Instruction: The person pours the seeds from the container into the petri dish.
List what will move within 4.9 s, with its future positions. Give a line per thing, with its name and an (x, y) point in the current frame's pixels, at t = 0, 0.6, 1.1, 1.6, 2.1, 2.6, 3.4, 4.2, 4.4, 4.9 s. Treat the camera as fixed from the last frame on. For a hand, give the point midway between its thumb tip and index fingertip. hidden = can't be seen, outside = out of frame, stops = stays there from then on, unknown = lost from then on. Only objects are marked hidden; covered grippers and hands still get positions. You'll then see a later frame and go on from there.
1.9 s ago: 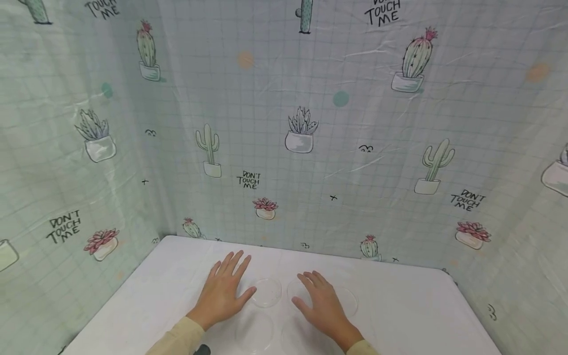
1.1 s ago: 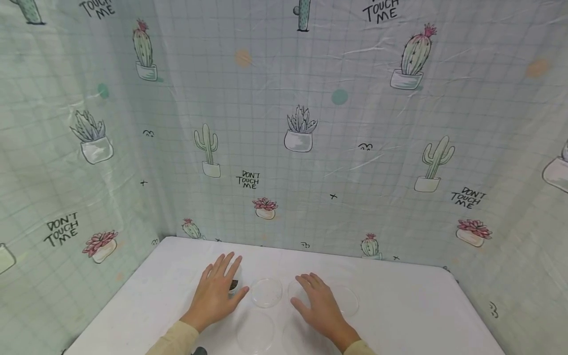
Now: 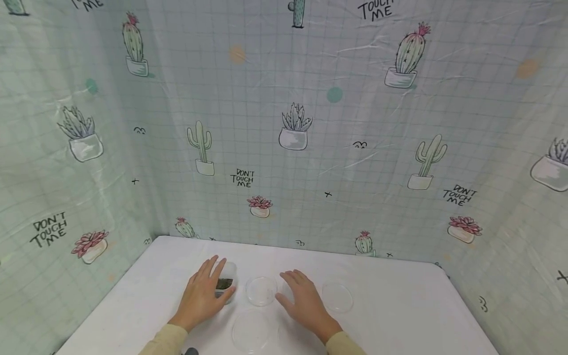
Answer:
clear square plastic seed container: (224, 282) (224, 282) (224, 282) (224, 282) (224, 282) (221, 280) (221, 279) (223, 276) (224, 274) (227, 271)
left hand: (227, 274) (225, 275) (224, 275) (224, 275) (223, 275) (218, 278) (215, 279) (218, 276) stops

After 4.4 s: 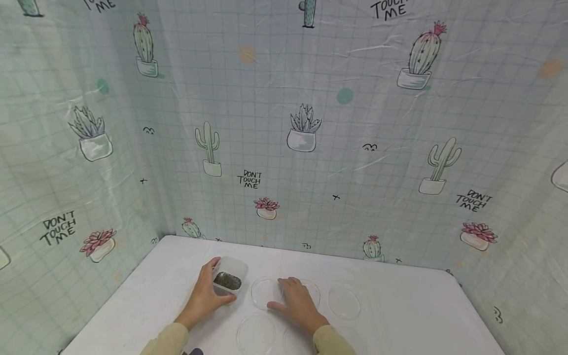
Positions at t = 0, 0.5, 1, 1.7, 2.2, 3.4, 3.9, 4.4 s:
clear square plastic seed container: (230, 276) (233, 273) (238, 276) (244, 282) (247, 282) (252, 282) stops
left hand: (225, 277) (226, 277) (231, 278) (239, 280) (242, 278) (250, 279) stops

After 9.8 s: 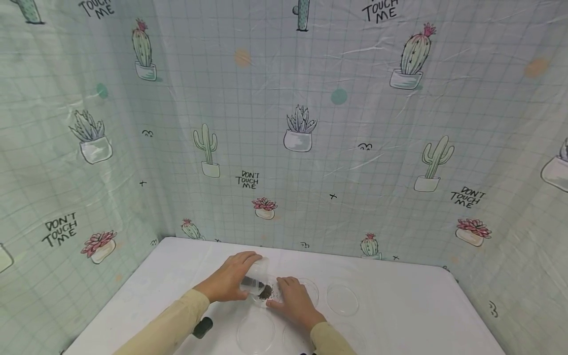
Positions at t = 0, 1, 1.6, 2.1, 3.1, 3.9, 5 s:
clear square plastic seed container: (255, 278) (251, 275) (248, 272) (244, 270) (238, 270) stops
left hand: (253, 277) (247, 273) (241, 272) (239, 270) (233, 270) stops

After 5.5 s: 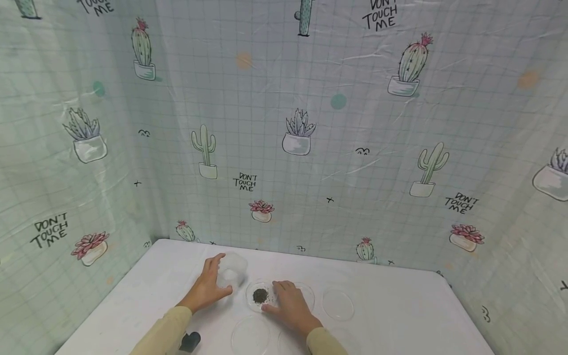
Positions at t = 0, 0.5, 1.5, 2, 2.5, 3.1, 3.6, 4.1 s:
left hand: (226, 272) (223, 272) (223, 275) (224, 278) (228, 281) (232, 286) (236, 292) (239, 300)

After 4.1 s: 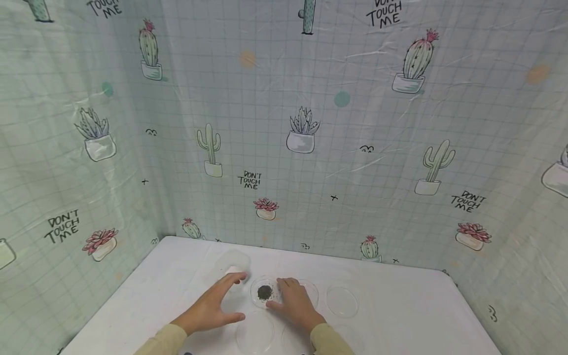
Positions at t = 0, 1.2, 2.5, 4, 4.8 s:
clear round petri dish lid: (255, 334) (255, 334) (256, 333) (255, 307) (264, 299)
left hand: (243, 296) (251, 324) (257, 333) (258, 305) (265, 302)

